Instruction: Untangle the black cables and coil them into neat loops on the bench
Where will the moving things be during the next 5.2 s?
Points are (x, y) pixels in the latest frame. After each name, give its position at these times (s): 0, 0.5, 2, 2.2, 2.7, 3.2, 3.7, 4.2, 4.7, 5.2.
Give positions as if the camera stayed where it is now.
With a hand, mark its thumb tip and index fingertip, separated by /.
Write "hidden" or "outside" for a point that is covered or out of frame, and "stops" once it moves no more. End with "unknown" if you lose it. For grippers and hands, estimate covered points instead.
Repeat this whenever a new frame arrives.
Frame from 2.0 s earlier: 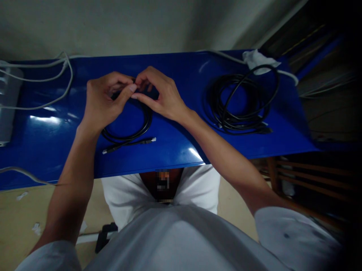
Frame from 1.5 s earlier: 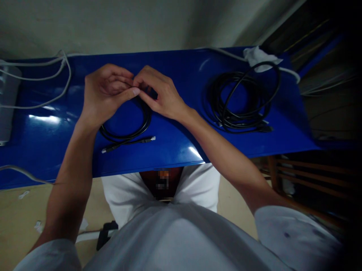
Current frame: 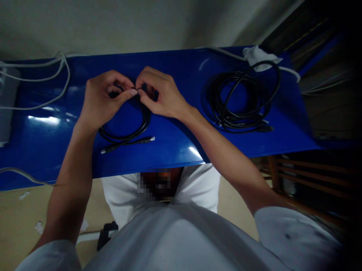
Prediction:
small coiled black USB cable: (125, 116) (125, 116) (125, 116) (125, 116) (125, 116) (125, 116) (125, 116) (125, 116) (116, 113) (117, 82)
black twist tie: (136, 90) (135, 88) hidden hidden hidden (133, 84) (133, 86) (135, 83) (132, 84) (143, 66)
left hand: (136, 93)/(134, 87) (136, 93)/(134, 87) (137, 91)/(137, 92) (137, 90)/(136, 91) (137, 91)/(135, 93) (133, 88)/(132, 83) (134, 88)/(134, 86) (141, 124)/(126, 98) (134, 131)/(128, 128) (142, 88)/(136, 83)
right hand: (138, 90)/(138, 91) (136, 89)/(136, 92) (139, 90)/(133, 96) (137, 90)/(133, 95) (135, 91)/(134, 95) (135, 87)/(132, 91) (134, 90)/(134, 92) (135, 86)/(134, 89) (135, 87)/(135, 89) (142, 68)/(143, 74)

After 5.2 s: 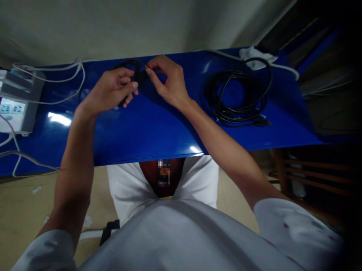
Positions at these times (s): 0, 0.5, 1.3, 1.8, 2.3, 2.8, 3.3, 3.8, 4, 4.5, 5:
small coiled black USB cable: (123, 80) (125, 80) (123, 72) (123, 70) (124, 73) (124, 77) (125, 81) (125, 85) (125, 86) (125, 88) (125, 89)
black twist tie: (145, 66) (146, 71) (151, 60) (136, 83) (136, 83) (135, 85) (135, 90) (135, 92) (136, 91) (135, 93) (138, 94)
left hand: (144, 84)/(139, 81) (145, 96)/(143, 82) (136, 79)/(133, 71) (139, 79)/(135, 78) (136, 76)/(135, 81) (138, 84)/(135, 81) (137, 87)/(133, 88) (137, 87)/(132, 88) (136, 86)/(132, 88) (138, 91)/(134, 91) (137, 96)/(135, 94)
right hand: (144, 67)/(145, 74) (144, 68)/(148, 75) (151, 61)/(155, 70) (133, 82)/(141, 87) (135, 83)/(140, 88) (132, 86)/(138, 91) (133, 92)/(141, 95) (137, 94)/(143, 95) (138, 88)/(146, 92) (135, 96)/(139, 94) (140, 93)/(142, 95)

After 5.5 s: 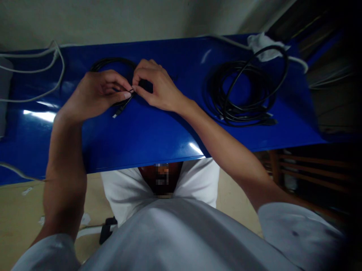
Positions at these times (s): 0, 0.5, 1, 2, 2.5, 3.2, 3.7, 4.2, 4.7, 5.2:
left hand: (133, 97)/(133, 89) (136, 95)/(133, 89) (136, 93)/(131, 87) (135, 96)/(130, 89) (136, 96)/(131, 91) (140, 92)/(130, 87) (135, 89)/(131, 86) (135, 89)/(128, 87) (132, 88)/(124, 87) (136, 96)/(126, 91)
right hand: (134, 86)/(134, 90) (132, 87)/(135, 92) (133, 88)/(134, 94) (130, 85)/(136, 91) (129, 84)/(135, 91) (131, 91)/(135, 95) (130, 90)/(135, 95) (133, 90)/(137, 93) (131, 95)/(131, 92) (131, 94)/(130, 95)

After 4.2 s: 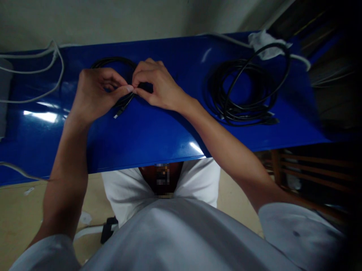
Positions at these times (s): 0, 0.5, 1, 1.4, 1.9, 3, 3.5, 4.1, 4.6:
black twist tie: (134, 89) (129, 88) (131, 93) (130, 94) (130, 95) (130, 96) (129, 97) (128, 103) (128, 103)
left hand: (135, 89)/(128, 87) (131, 88)/(124, 86) (135, 96)/(126, 91) (137, 99)/(128, 91) (134, 99)/(128, 94) (133, 100)/(130, 93) (132, 103)/(128, 96) (123, 78)/(116, 83) (78, 34)/(80, 54)
right hand: (132, 89)/(137, 93) (131, 95)/(131, 92) (131, 94)/(130, 95) (130, 95)/(129, 95) (130, 97)/(130, 96) (130, 96)/(131, 96) (130, 97)/(130, 95) (137, 54)/(139, 67) (145, 71)/(148, 65)

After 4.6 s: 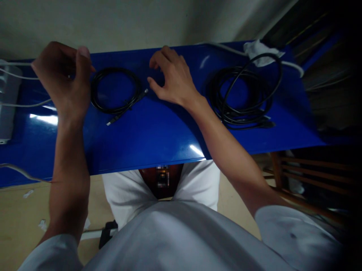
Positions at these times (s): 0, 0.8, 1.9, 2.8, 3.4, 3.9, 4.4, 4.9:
small coiled black USB cable: (117, 91) (116, 91) (122, 96) (130, 104) stops
black twist tie: hidden hidden hidden hidden (156, 65) (154, 61) (152, 54) (131, 76)
left hand: (87, 46)/(87, 62) (110, 75)/(103, 67) (112, 82)/(112, 70) (120, 88)/(126, 78) (121, 87)/(126, 78) (123, 84)/(124, 78) (125, 88)/(125, 75) (138, 91)/(134, 71)
right hand: (147, 77)/(149, 72) (145, 80)/(152, 82) (149, 75)/(152, 75) (156, 61)/(153, 65) (152, 69)/(151, 66) (154, 64)/(149, 62) (149, 53)/(146, 57) (133, 77)/(127, 78)

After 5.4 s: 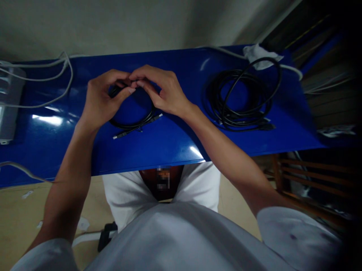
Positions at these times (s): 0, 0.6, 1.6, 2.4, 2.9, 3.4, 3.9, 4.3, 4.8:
black twist tie: (132, 82) (132, 79) (116, 74) (125, 83) (125, 83) (124, 79) (123, 77) (123, 78) (125, 80)
left hand: (138, 92)/(135, 80) (133, 85)/(131, 78) (126, 76)/(120, 76) (127, 90)/(120, 81) (120, 87)/(120, 81) (118, 83)/(120, 76) (120, 82)/(120, 75) (119, 82)/(119, 75) (119, 85)/(121, 78)
right hand: (136, 80)/(129, 83) (134, 83)/(131, 85) (108, 77)/(118, 79) (127, 85)/(127, 90) (132, 87)/(128, 92) (133, 82)/(128, 88) (126, 81)/(124, 88) (128, 80)/(126, 86) (124, 75)/(125, 84)

